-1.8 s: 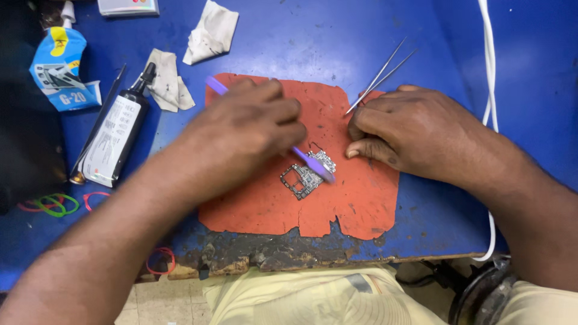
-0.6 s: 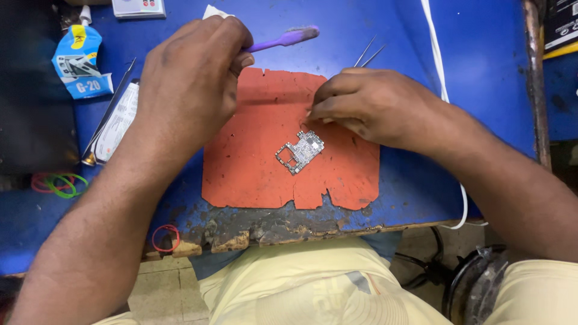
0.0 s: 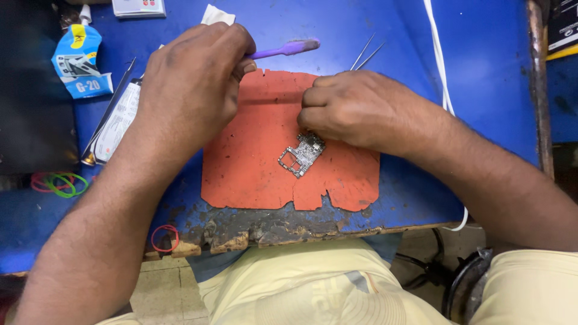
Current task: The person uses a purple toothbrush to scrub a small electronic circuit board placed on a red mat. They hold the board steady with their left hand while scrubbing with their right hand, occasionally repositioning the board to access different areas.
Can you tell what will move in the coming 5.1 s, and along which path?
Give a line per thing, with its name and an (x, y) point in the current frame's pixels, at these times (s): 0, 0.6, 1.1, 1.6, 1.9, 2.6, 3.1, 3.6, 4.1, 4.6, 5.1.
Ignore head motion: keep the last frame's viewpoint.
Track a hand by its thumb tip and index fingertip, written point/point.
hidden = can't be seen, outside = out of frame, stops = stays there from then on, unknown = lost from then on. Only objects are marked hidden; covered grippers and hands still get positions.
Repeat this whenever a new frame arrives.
purple toothbrush: (267, 52) (261, 54) (260, 60) (262, 46) (264, 46) (282, 121) (278, 121) (274, 108) (280, 108) (297, 125) (292, 119)
small circuit board: (302, 154) (303, 152) (303, 152) (297, 153) (294, 155) (307, 127) (296, 121) (319, 114) (319, 122) stops
left hand: (249, 64)/(239, 59) (245, 64)/(238, 55) (240, 66)/(238, 56) (247, 54)/(240, 45) (248, 55)/(244, 45) (257, 119)/(263, 114) (254, 115)/(266, 110) (247, 107)/(255, 99) (254, 108)/(264, 101) (273, 133)/(276, 126) (275, 123)/(270, 121)
right hand: (321, 131)/(313, 124) (375, 56)/(388, 58) (363, 82)/(364, 74) (318, 147)/(301, 127) (315, 158)/(293, 134) (338, 122)/(355, 105) (328, 141)/(307, 107) (329, 145)/(324, 106) (337, 152)/(316, 91) (333, 153)/(313, 98) (335, 154)/(313, 102)

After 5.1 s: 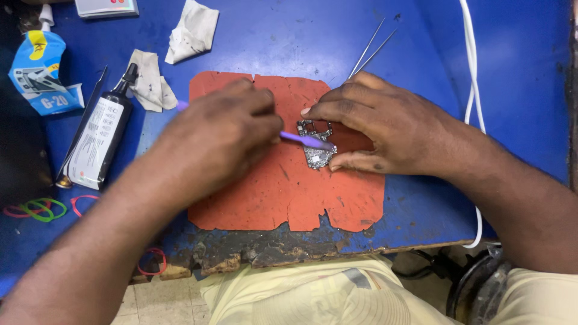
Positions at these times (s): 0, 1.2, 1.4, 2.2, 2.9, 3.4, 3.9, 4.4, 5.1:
purple toothbrush: (287, 135) (301, 137) (283, 129) (279, 131) (287, 138) (280, 128) (295, 135) (292, 134) (300, 139)
left hand: (267, 141)/(262, 138) (274, 145)/(277, 140) (259, 136)/(264, 130) (246, 137)/(260, 131) (253, 146)/(269, 134) (246, 134)/(259, 128) (261, 139)/(279, 131) (260, 145)/(271, 133) (270, 143)/(278, 139)
right hand: (335, 174)/(311, 117) (339, 173)/(313, 111) (338, 176)/(312, 117) (340, 171)/(313, 120) (352, 129)/(323, 121) (356, 129)/(325, 124) (353, 127)/(325, 121) stops

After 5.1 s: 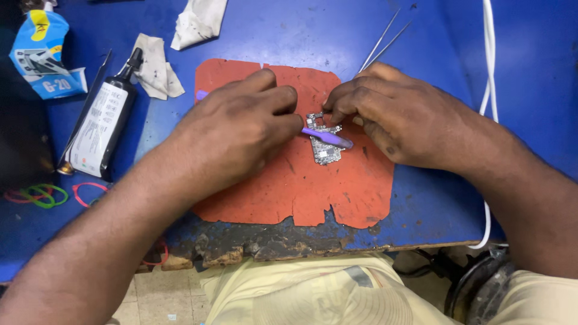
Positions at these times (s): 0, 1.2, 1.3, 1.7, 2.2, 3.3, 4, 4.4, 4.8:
purple toothbrush: (308, 132) (300, 127) (298, 127) (287, 118) (301, 129) (287, 123) (293, 130) (305, 139) (286, 121)
small circuit board: (324, 139) (325, 139) (325, 139) (323, 138) (324, 138) (324, 139) (319, 137) (316, 137) (313, 133)
left hand: (276, 135)/(285, 131) (272, 137)/(275, 129) (269, 137)/(274, 128) (263, 124)/(267, 117) (274, 138)/(277, 130) (265, 131)/(269, 124) (260, 136)/(267, 132) (275, 143)/(285, 137) (256, 129)/(265, 122)
right hand: (359, 124)/(333, 115) (356, 123)/(334, 115) (356, 125)/(333, 115) (357, 125)/(336, 115) (356, 123)/(335, 114) (358, 124)/(335, 115) (357, 123)/(331, 115) (345, 140)/(328, 118) (346, 140)/(331, 118)

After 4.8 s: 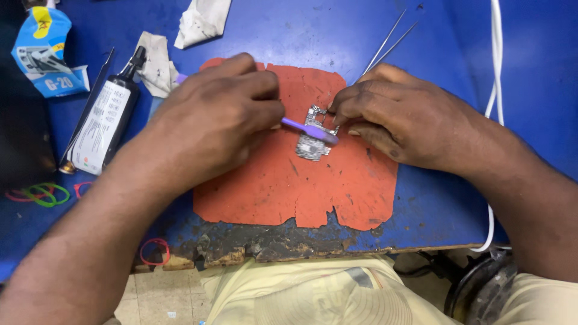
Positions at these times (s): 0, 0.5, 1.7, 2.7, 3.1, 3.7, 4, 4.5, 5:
purple toothbrush: (289, 122) (292, 131) (280, 126) (294, 131) (300, 142) (299, 146) (296, 147) (279, 128) (300, 140)
small circuit board: (315, 134) (313, 136) (314, 149) stops
left hand: (258, 130)/(268, 123) (267, 135)/(271, 131) (248, 119)/(261, 120) (272, 129)/(273, 125) (280, 138)/(285, 133) (277, 142)/(288, 134) (276, 141)/(285, 136) (256, 122)/(266, 119) (278, 136)/(290, 129)
right hand: (349, 141)/(334, 119) (343, 146)/(318, 107) (343, 149)/(317, 125) (356, 137)/(317, 122) (358, 136)/(315, 121) (365, 136)/(316, 123) (362, 136)/(316, 123) (355, 139)/(317, 124) (351, 140)/(315, 122)

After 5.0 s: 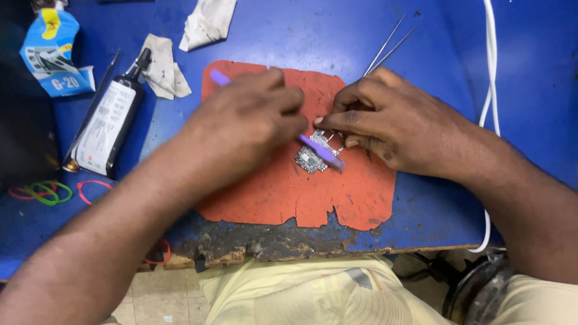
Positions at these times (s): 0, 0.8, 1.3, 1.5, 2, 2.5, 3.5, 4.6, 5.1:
purple toothbrush: (305, 140) (294, 130) (289, 131) (304, 148) (290, 131) (309, 140) (292, 134) (292, 125) (292, 126)
left hand: (284, 136)/(296, 130) (275, 123)/(278, 119) (269, 125)/(274, 123) (286, 141)/(292, 135) (270, 124)/(270, 121) (292, 133)/(298, 126) (274, 126)/(278, 122) (273, 119)/(271, 118) (274, 121)/(274, 118)

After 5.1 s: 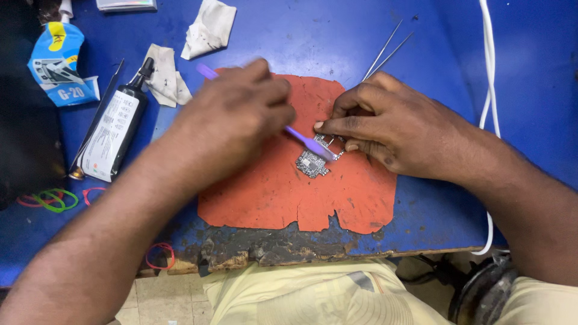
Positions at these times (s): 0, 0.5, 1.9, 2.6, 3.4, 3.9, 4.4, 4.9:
purple toothbrush: (292, 132) (301, 145) (301, 140) (284, 133) (295, 140) (294, 135) (293, 132) (288, 107)
left hand: (274, 127)/(274, 124) (283, 140)/(285, 137) (284, 136)/(285, 132) (268, 127)/(263, 128) (280, 131)/(278, 130) (277, 127)/(276, 126) (276, 125)/(276, 122) (267, 103)/(269, 98)
right hand: (363, 145)/(320, 131) (361, 144)/(319, 130) (362, 145)/(320, 130) (362, 146)/(320, 131) (361, 146)/(318, 130) (366, 144)/(320, 130) (357, 147)/(320, 130) (357, 141)/(332, 121)

